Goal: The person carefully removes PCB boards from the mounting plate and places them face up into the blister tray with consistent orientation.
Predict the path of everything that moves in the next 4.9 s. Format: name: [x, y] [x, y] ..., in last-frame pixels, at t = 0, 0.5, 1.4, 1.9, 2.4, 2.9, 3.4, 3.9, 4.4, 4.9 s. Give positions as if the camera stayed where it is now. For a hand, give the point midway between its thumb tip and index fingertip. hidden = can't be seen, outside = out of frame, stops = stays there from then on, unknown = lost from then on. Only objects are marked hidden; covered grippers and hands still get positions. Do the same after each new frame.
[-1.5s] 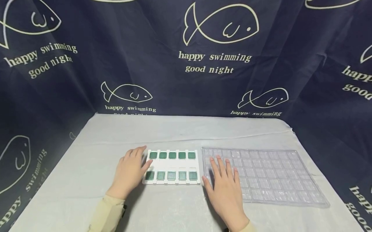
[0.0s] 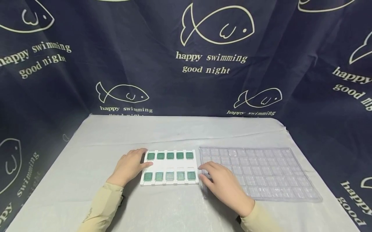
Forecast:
small green PCB board: [191, 176] [191, 175] [190, 175] [192, 171] [204, 152] stops
right hand: [202, 173] [194, 176] [193, 177] [195, 173] [207, 154] stops

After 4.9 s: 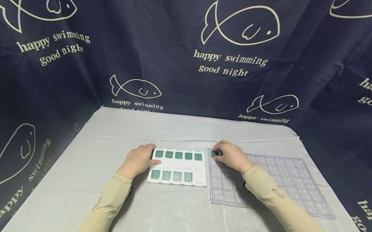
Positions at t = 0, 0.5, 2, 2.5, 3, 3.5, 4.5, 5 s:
small green PCB board: [198, 157] [198, 157] [198, 156] [199, 156] [203, 156] [210, 158] [217, 162] [216, 162]
right hand: [218, 155] [208, 154] [201, 158] [201, 157] [203, 159] [211, 161] [219, 164] [218, 164]

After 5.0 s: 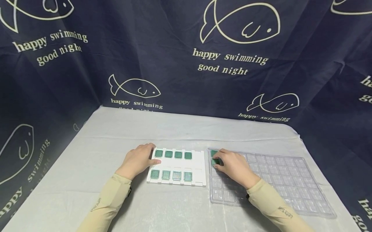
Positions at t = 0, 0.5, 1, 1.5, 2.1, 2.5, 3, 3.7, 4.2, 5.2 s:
right hand: [217, 164] [218, 163] [218, 163] [217, 163] [214, 163] [209, 166] [198, 171] [189, 177] stops

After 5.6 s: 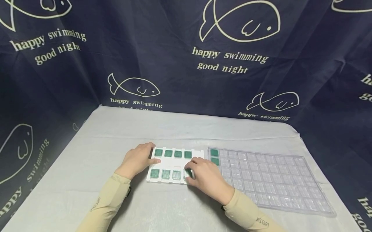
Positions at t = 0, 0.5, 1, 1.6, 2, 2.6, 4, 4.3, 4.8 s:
small green PCB board: [188, 173] [189, 173] [192, 173] [194, 173] [199, 172] [209, 170] [216, 170] stops
right hand: [190, 175] [191, 174] [194, 174] [196, 175] [201, 174] [211, 172] [218, 172] stops

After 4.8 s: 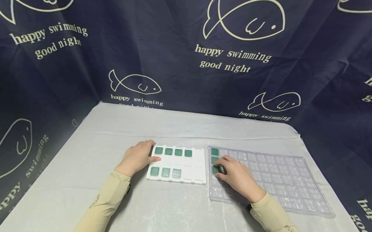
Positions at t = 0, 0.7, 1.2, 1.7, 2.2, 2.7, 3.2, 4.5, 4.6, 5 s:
right hand: [218, 171] [219, 171] [218, 169] [209, 160] [197, 156] [191, 154] stops

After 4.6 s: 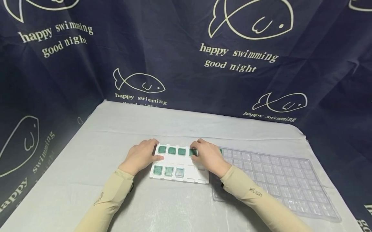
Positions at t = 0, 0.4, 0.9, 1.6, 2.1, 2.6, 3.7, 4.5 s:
small green PCB board: [193, 152] [194, 153] [196, 154] [201, 159] [206, 164] [213, 172] [220, 179] [219, 180]
right hand: [194, 153] [196, 154] [198, 156] [203, 161] [209, 166] [216, 173] [222, 181] [221, 183]

